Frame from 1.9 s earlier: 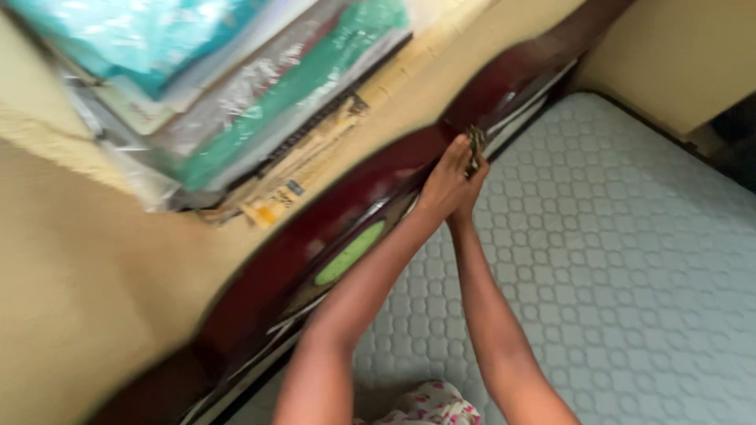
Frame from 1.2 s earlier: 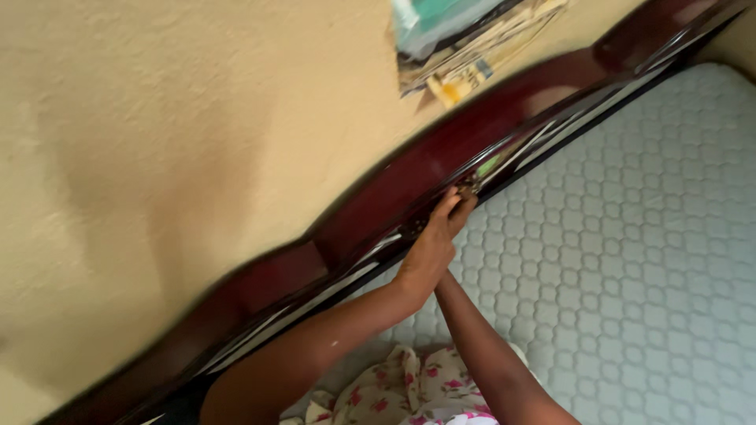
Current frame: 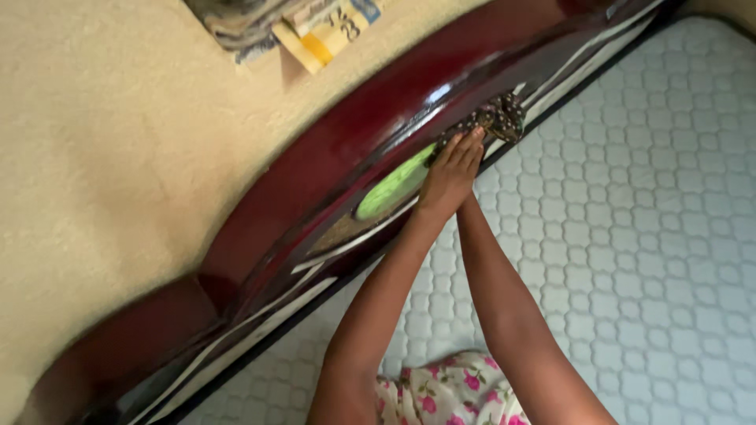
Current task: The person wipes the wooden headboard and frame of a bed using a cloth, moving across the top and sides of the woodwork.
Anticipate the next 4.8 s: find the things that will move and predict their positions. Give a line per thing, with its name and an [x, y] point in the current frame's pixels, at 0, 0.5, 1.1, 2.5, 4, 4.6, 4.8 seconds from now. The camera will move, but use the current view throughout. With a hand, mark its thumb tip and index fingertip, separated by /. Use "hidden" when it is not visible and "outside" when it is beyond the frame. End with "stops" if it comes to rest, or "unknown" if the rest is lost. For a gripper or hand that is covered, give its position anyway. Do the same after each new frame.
dark patterned cloth: [490, 120] [369, 228] [340, 233] [450, 172] [593, 71] outside outside
left hand: [472, 169]/[478, 140] [367, 265]/[368, 241] [359, 250]/[347, 232] [445, 197]/[443, 191] [578, 119]/[574, 120] outside outside
right hand: [444, 162]/[449, 144] [349, 245]/[352, 226] [354, 236]/[345, 216] [459, 161]/[464, 157] [622, 49]/[636, 37] outside outside

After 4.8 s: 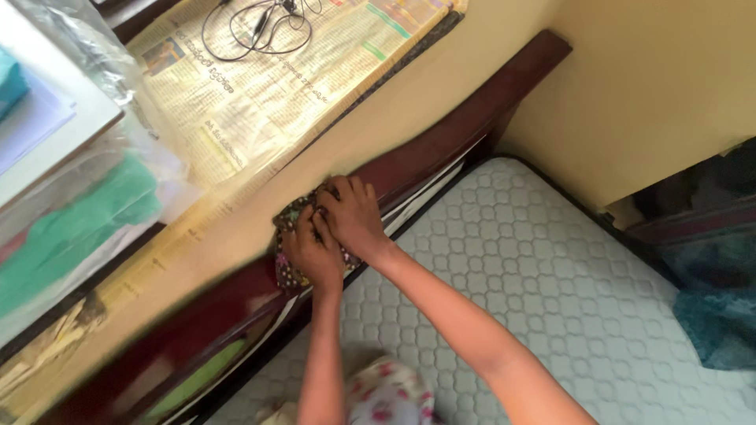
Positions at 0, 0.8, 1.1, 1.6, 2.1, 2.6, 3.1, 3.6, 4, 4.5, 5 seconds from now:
dark patterned cloth: [300, 233] [328, 242] [334, 229] [386, 178] [473, 126] [526, 71] [523, 90] [538, 69] [539, 65] [523, 87] [531, 71]
left hand: [316, 211]/[308, 205] [323, 203]/[314, 201] [332, 225]/[322, 225] [413, 162]/[394, 162] [493, 120]/[479, 109] [554, 66]/[557, 52] [561, 99]/[567, 87] [554, 101]/[562, 72] [558, 87]/[566, 59] [544, 104]/[547, 78] [546, 104]/[540, 76]
right hand: [318, 212]/[319, 197] [340, 250]/[346, 240] [350, 230]/[356, 222] [414, 162]/[409, 152] [500, 118]/[493, 107] [567, 49]/[569, 34] [575, 91]/[570, 87] [562, 90]/[574, 65] [579, 61]/[578, 58] [558, 88]/[557, 79] [550, 73]/[549, 61]

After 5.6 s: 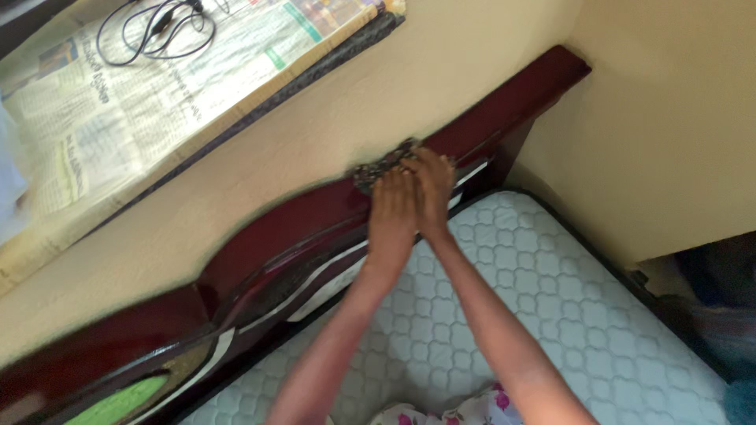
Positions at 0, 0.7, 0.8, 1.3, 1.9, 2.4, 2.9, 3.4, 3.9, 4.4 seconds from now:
dark patterned cloth: [390, 166] [402, 178] [416, 177] [403, 189] [405, 198] [370, 212] [419, 201] [416, 194] [488, 134] [523, 113]
left hand: [410, 209]/[410, 174] [416, 212]/[415, 181] [424, 209]/[421, 178] [412, 210]/[408, 186] [414, 233]/[413, 208] [381, 238]/[381, 219] [427, 228]/[428, 202] [433, 212]/[434, 205] [509, 144]/[506, 143] [539, 128]/[533, 123]
right hand: [413, 175]/[408, 161] [441, 186]/[438, 170] [450, 180]/[446, 158] [450, 189]/[452, 182] [432, 205]/[426, 186] [398, 215]/[388, 196] [443, 197]/[432, 183] [443, 190]/[433, 175] [515, 128]/[509, 118] [552, 100]/[550, 95]

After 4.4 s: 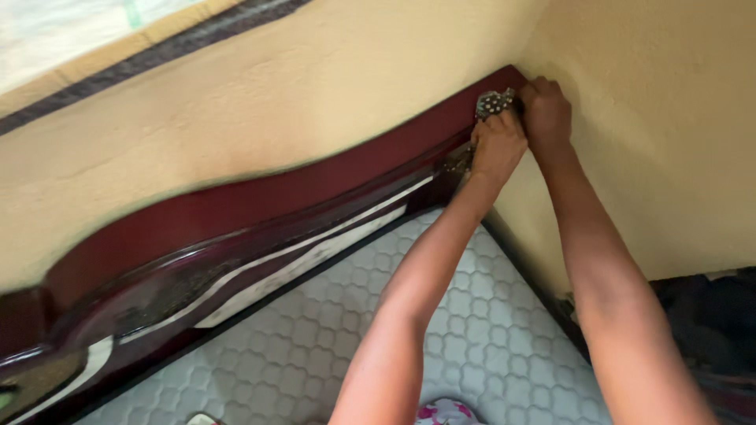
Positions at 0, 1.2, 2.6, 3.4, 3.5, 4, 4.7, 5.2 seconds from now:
dark patterned cloth: [491, 112] [199, 228] [140, 255] [233, 219] [252, 211] [154, 269] [177, 243] [330, 195]
left hand: [506, 131]/[500, 125] [210, 255]/[202, 221] [143, 277]/[115, 241] [232, 247]/[219, 219] [254, 239]/[242, 213] [173, 309]/[140, 273] [171, 270]/[143, 232] [351, 229]/[338, 196]
right hand: [522, 102]/[520, 97] [254, 217]/[238, 203] [182, 236]/[145, 234] [299, 205]/[278, 203] [319, 203]/[301, 200] [223, 251]/[191, 246] [255, 247]/[215, 224] [345, 224]/[338, 190]

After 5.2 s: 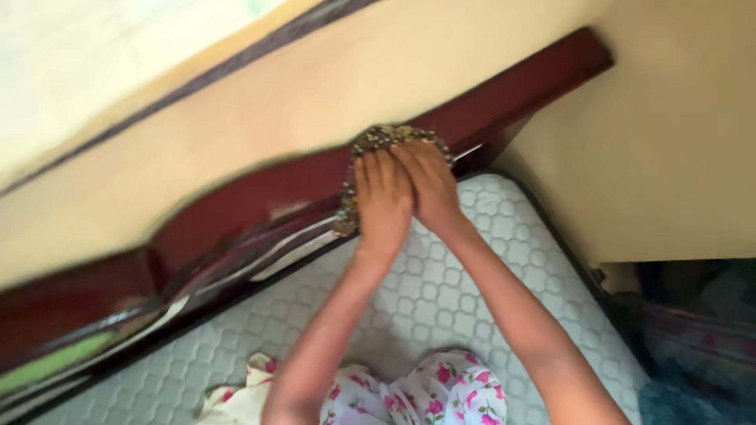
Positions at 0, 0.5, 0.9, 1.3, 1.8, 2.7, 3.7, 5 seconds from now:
dark patterned cloth: [387, 151] [518, 84] [506, 84] [502, 83] [496, 88] [482, 106] [484, 98] [459, 116]
left hand: [402, 182]/[392, 152] [519, 112]/[526, 82] [504, 113]/[520, 86] [500, 111]/[512, 84] [499, 120]/[510, 79] [488, 133]/[497, 98] [486, 126]/[504, 90] [461, 131]/[482, 111]
right hand: [399, 176]/[397, 146] [528, 115]/[544, 86] [506, 120]/[529, 93] [500, 115]/[516, 86] [495, 121]/[519, 87] [474, 137]/[494, 104] [471, 119]/[492, 94] [495, 120]/[485, 110]

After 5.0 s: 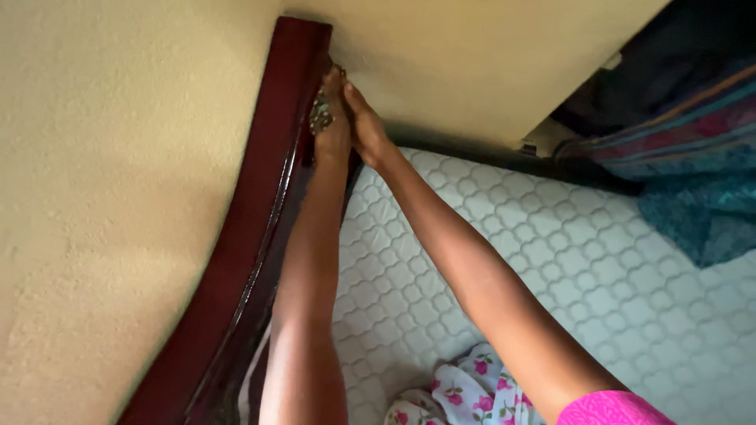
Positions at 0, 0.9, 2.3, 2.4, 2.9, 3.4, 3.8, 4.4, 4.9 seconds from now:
dark patterned cloth: [323, 106] [314, 187] [278, 286] [290, 260] [307, 199] [288, 151] [284, 174] [295, 80] [296, 78]
left hand: [342, 112]/[341, 78] [324, 195]/[330, 162] [306, 304]/[293, 276] [305, 299]/[288, 269] [312, 228]/[298, 198] [283, 199]/[274, 179] [278, 215]/[258, 184] [287, 113]/[264, 86] [288, 114]/[275, 92]
right hand: [351, 86]/[339, 80] [321, 193]/[320, 173] [284, 305]/[302, 263] [280, 310]/[302, 260] [279, 229]/[295, 189] [267, 231]/[288, 164] [281, 217]/[287, 179] [286, 110]/[291, 78] [284, 105]/[293, 77]

